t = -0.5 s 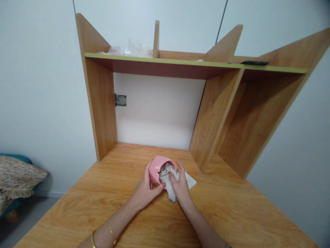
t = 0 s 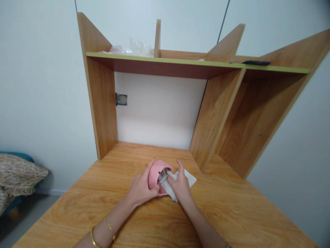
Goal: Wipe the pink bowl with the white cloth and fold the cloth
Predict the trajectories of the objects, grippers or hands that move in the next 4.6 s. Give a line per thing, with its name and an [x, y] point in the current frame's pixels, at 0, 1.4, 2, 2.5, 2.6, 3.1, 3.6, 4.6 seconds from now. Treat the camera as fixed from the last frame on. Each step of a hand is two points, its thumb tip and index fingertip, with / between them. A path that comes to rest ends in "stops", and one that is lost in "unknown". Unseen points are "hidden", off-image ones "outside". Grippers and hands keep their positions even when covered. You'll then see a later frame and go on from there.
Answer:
pink faceted bowl: [160, 177] [151, 167] [151, 162] [153, 164] [153, 163] [165, 166] [196, 176] [197, 174]
white cloth: [172, 183] [174, 173] [169, 183] [156, 183] [154, 178] stops
left hand: [160, 186]/[153, 161] [148, 167]/[144, 164] [145, 163]/[143, 162] [147, 165]/[144, 162] [147, 164]/[144, 162] [154, 169]/[152, 161] [152, 169]/[156, 171] [150, 170]/[153, 167]
right hand: [169, 174]/[177, 161] [176, 167]/[182, 160] [173, 179]/[176, 178] [164, 161]/[161, 164] [169, 160]/[164, 164] [170, 168]/[171, 166] [202, 178]/[202, 178] [200, 166]/[200, 161]

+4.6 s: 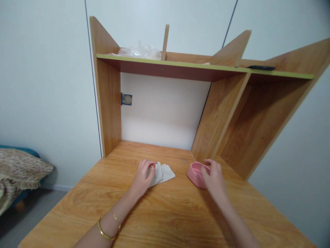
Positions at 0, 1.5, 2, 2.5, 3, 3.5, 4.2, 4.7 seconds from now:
white cloth: [160, 174] [162, 175] [160, 174] [161, 175] [151, 174] [157, 177] [194, 198] [210, 198]
left hand: [154, 168]/[157, 166] [139, 167]/[142, 160] [151, 180]/[155, 179] [163, 186]/[167, 183] [142, 170]/[145, 164] [143, 172]/[146, 163] [147, 172]/[152, 169] [147, 174]/[153, 167]
right hand: [202, 167]/[202, 162] [179, 173]/[182, 166] [181, 171]/[183, 163] [167, 165]/[169, 154] [153, 169]/[156, 155] [168, 169]/[167, 158] [206, 199]/[203, 186] [224, 196]/[220, 188]

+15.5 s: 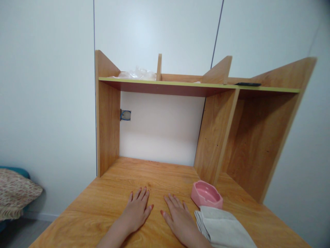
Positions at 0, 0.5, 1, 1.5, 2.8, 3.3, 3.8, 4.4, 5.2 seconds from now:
pink faceted bowl: [207, 195] [207, 195] [207, 195] [207, 195] [207, 195] [204, 194] [178, 192] [166, 199] [136, 184]
right hand: [163, 211]/[165, 199] [163, 211]/[165, 199] [163, 212]/[165, 199] [163, 211]/[165, 199] [192, 192]/[200, 183] [196, 192]/[204, 179] [174, 197]/[182, 175] [166, 201]/[174, 177] [167, 200]/[170, 185]

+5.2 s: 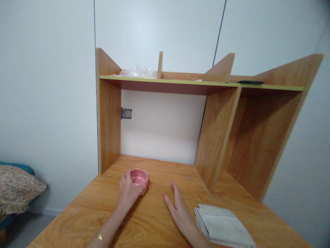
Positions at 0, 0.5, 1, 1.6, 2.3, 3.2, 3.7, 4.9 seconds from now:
pink faceted bowl: [137, 181] [122, 176] stops
white cloth: [223, 226] [223, 226] [223, 226] [199, 200] [166, 215] [120, 209] [116, 203] [113, 201]
left hand: [143, 183]/[132, 169] [126, 176]/[113, 167] [132, 175]/[130, 164] [143, 188]/[150, 188] [152, 208]/[158, 195] [112, 196]/[120, 202] [112, 189]/[115, 195] [165, 207]/[164, 192]
right hand: [167, 197]/[170, 182] [167, 199]/[170, 184] [188, 207]/[180, 184] [190, 207]/[177, 200] [183, 200]/[172, 194] [174, 203]/[171, 191] [173, 203]/[170, 191] [168, 204]/[171, 192]

